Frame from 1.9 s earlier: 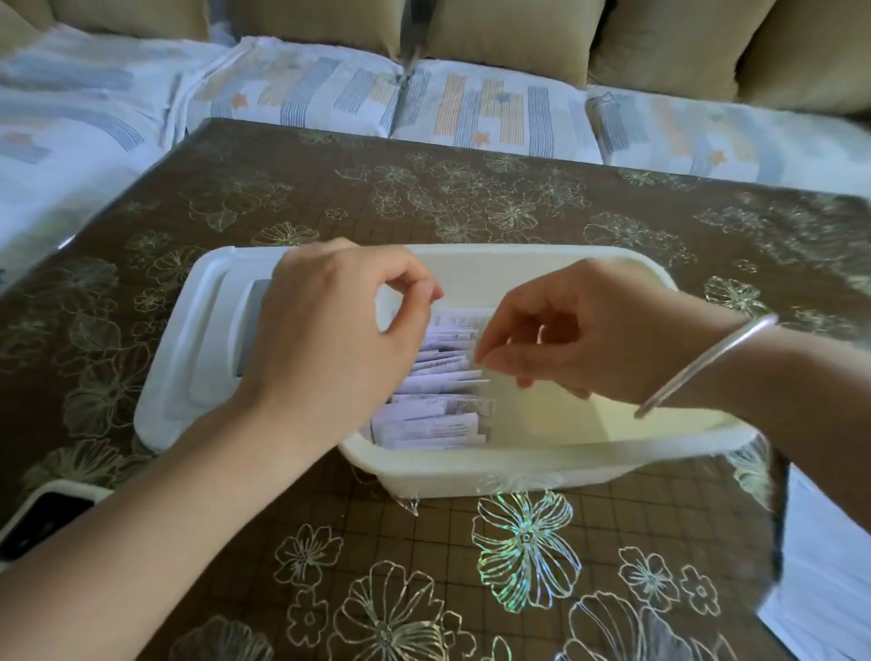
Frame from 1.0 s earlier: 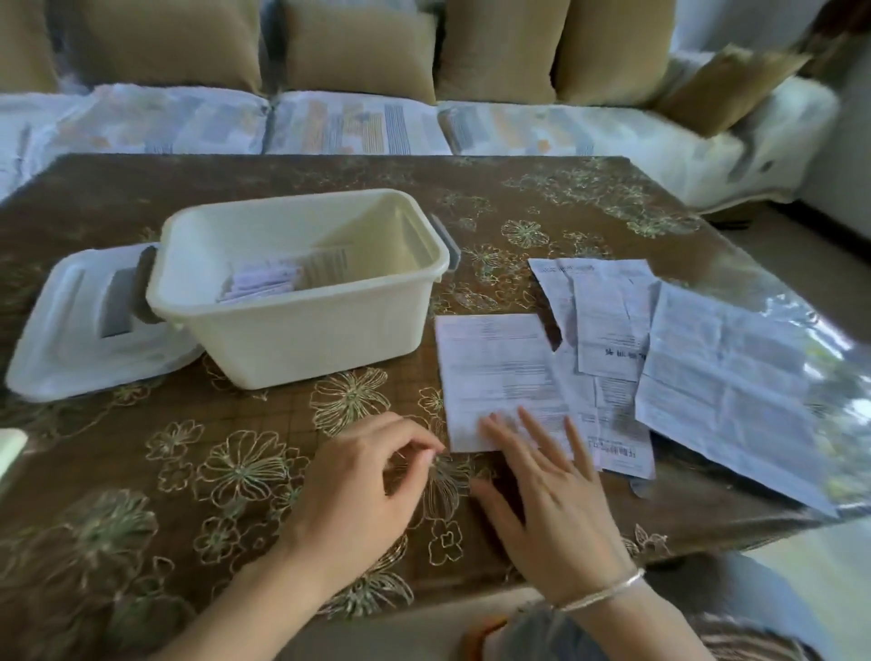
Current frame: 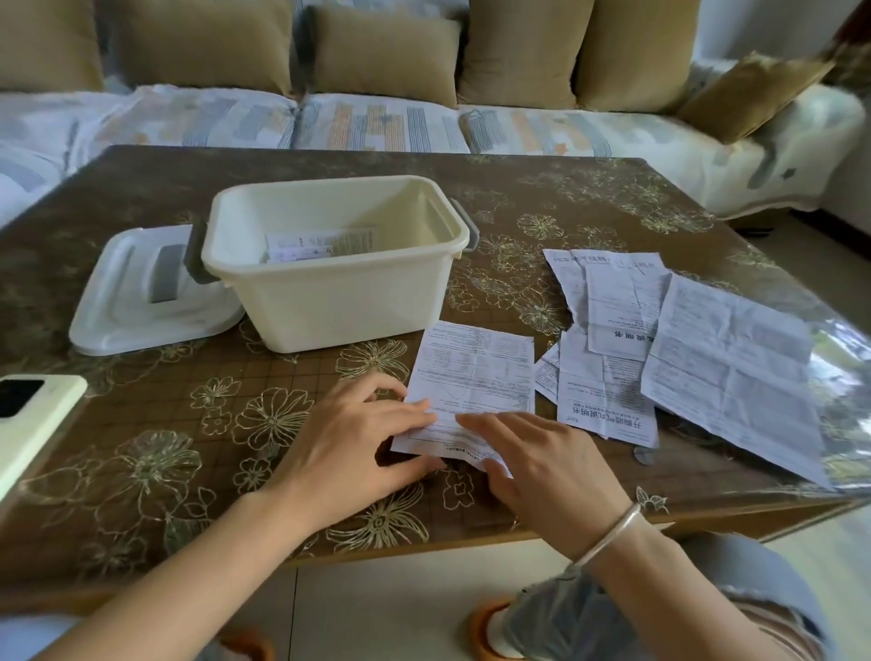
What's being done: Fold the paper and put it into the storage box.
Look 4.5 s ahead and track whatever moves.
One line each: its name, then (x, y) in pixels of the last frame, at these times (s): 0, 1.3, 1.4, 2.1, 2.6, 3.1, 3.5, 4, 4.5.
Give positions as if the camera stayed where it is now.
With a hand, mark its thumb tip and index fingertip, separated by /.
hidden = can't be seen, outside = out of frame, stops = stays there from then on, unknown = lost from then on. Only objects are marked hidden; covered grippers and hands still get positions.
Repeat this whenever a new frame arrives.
white leaflet printed on both sides: (470, 391) (412, 451) (413, 452) (407, 449) (409, 446) (416, 432) (407, 449) (408, 455) (404, 457)
left hand: (442, 456)/(434, 409) (356, 438)/(355, 430) (354, 441)/(351, 416) (377, 468)/(392, 429) (333, 430)/(387, 427) (396, 483)/(397, 430) (381, 448)/(340, 475) (377, 453)/(388, 426) (410, 470)/(397, 452)
right hand: (488, 472)/(468, 422) (437, 435)/(459, 389) (442, 437)/(467, 387) (369, 507)/(389, 482) (413, 485)/(390, 463) (471, 465)/(447, 447) (447, 453)/(454, 432) (454, 456)/(422, 421) (428, 469)/(422, 441)

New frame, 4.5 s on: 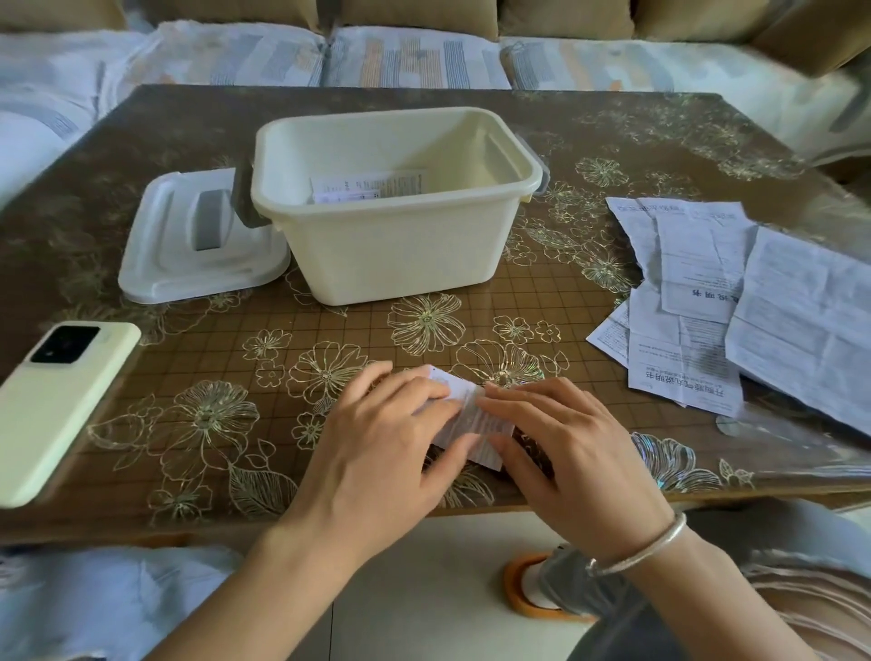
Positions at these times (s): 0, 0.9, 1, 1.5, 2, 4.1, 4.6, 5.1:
white leaflet printed on both sides: (467, 417) (445, 419) (447, 420) (443, 420) (436, 418) hidden (346, 284) (366, 272)
left hand: (475, 432)/(456, 412) (438, 432)/(420, 439) (434, 428)/(422, 416) (430, 422)/(423, 388) (424, 449)/(421, 413) (282, 131)/(311, 139) stops
right hand: (494, 431)/(483, 401) (467, 412)/(479, 414) (459, 406)/(473, 383) (456, 405)/(459, 381) (445, 418)/(449, 404) unknown

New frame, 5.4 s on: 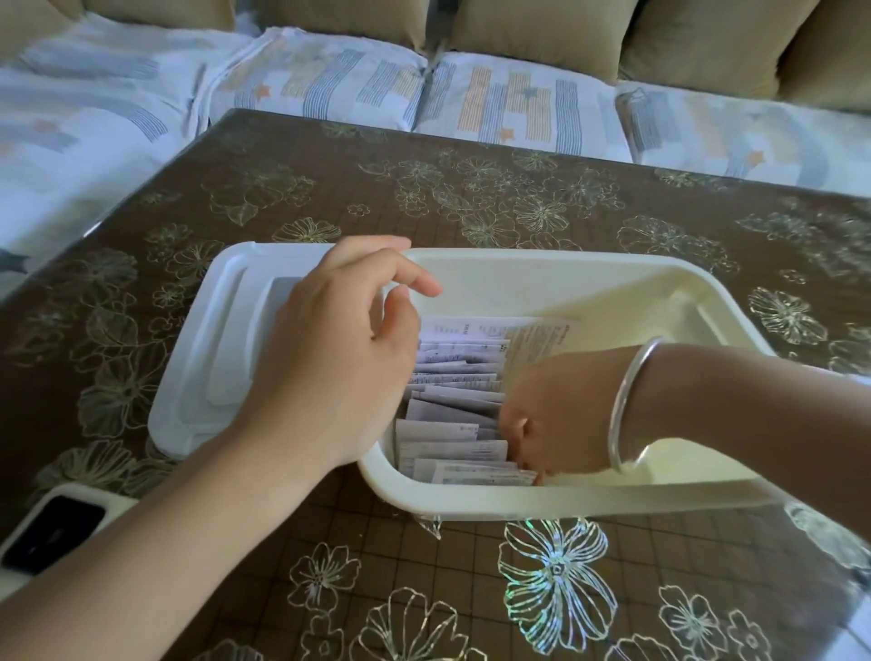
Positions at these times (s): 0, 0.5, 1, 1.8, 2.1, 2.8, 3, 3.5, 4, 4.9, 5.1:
white leaflet with blank back: outside outside outside (765, 478) (652, 506) (638, 537) (640, 534) (562, 591) (545, 571) (539, 562) (535, 560)
left hand: (400, 283)/(440, 288) (394, 274)/(425, 274) (841, 601)/outside outside outside outside outside outside outside outside outside
right hand: (518, 452)/(524, 462) (557, 420)/(528, 441) outside outside/(822, 620) outside outside outside outside outside/(738, 660) outside/(639, 647) outside/(660, 651)

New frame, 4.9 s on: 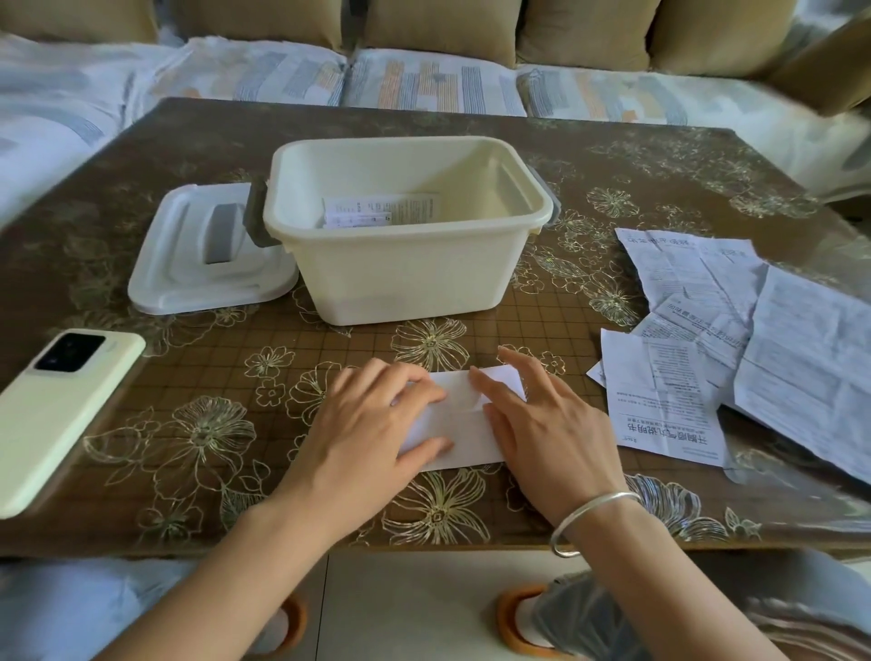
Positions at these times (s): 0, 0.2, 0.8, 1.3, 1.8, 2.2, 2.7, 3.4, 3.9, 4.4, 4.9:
white leaflet with blank back: (460, 417) (455, 418) (442, 419) (444, 403) (449, 418) (442, 424) (441, 387) (446, 385) (439, 384) (435, 379) (454, 419)
left hand: (447, 435)/(439, 399) (432, 451)/(440, 397) (432, 442)/(442, 393) (385, 343)/(418, 355) (410, 395)/(385, 341) (402, 413)/(414, 416) (403, 406)/(395, 408) (411, 391)/(420, 385) (440, 406)/(424, 378) (440, 405)/(424, 377) (462, 450)/(439, 421)
right hand: (493, 404)/(482, 376) (495, 401)/(491, 371) (444, 458)/(454, 428) (480, 434)/(466, 430) (492, 403)/(507, 375) (512, 423)/(469, 408) (464, 397)/(489, 413) (456, 379)/(484, 359) (471, 379)/(473, 354) (459, 361)/(481, 342) (466, 387)/(462, 389)

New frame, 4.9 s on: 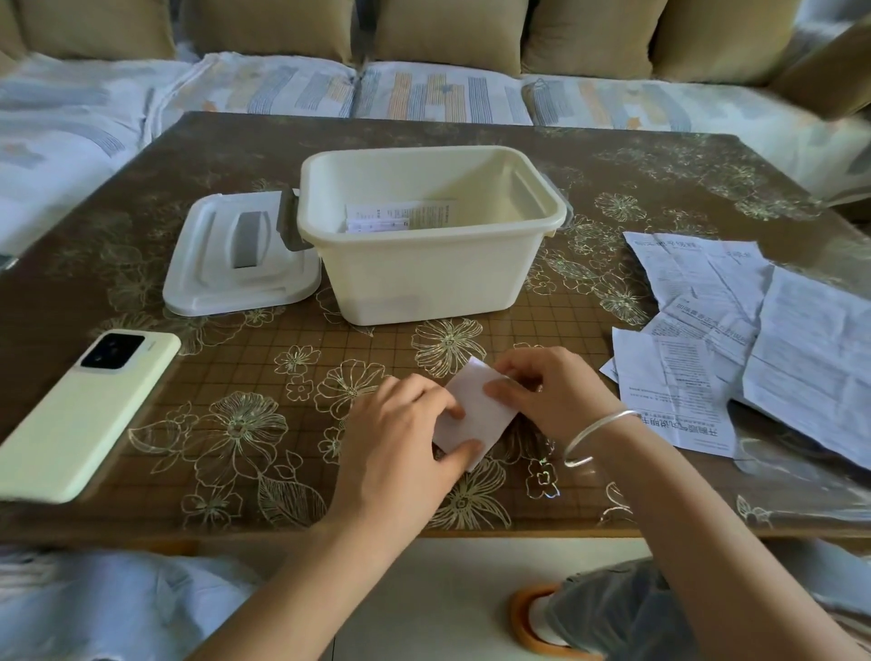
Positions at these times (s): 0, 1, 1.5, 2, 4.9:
white leaflet with blank back: (475, 412) (448, 424) (456, 427) (453, 427) (374, 286)
left hand: (483, 442)/(460, 414) (446, 441)/(419, 393) (445, 452)/(453, 428) (445, 529)/(469, 446) (361, 192)/(358, 192)
right hand: (484, 383)/(481, 384) (478, 451)/(462, 431) (471, 467)/(462, 439) (471, 423)/(474, 409) (381, 291)/(383, 276)

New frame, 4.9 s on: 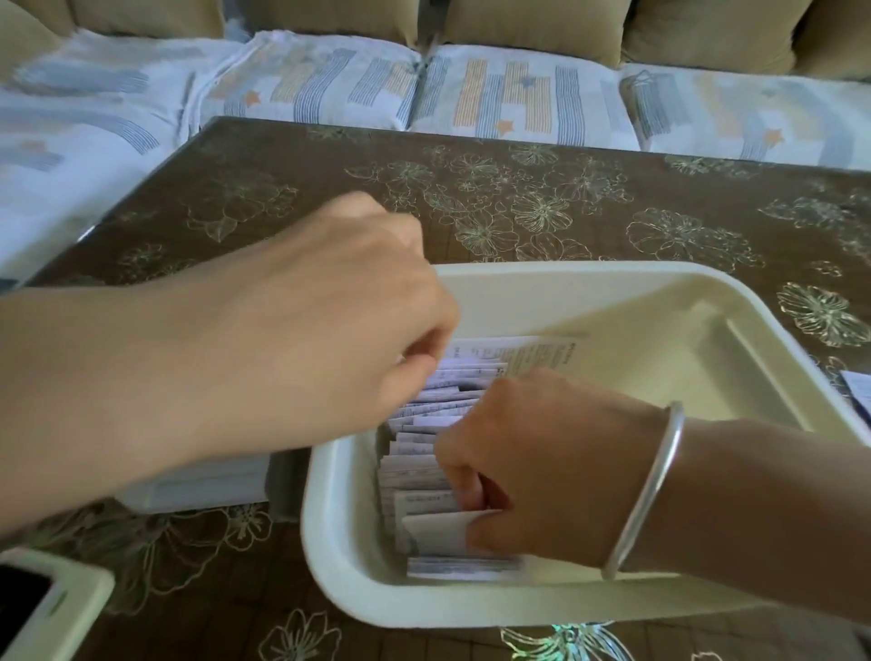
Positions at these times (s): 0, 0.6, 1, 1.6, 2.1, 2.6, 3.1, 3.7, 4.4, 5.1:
left hand: (437, 351)/(433, 363) (443, 347)/(433, 367) outside outside outside outside outside outside outside outside
right hand: (457, 527)/(459, 484) (456, 443)/(481, 443) outside outside outside outside outside outside outside outside

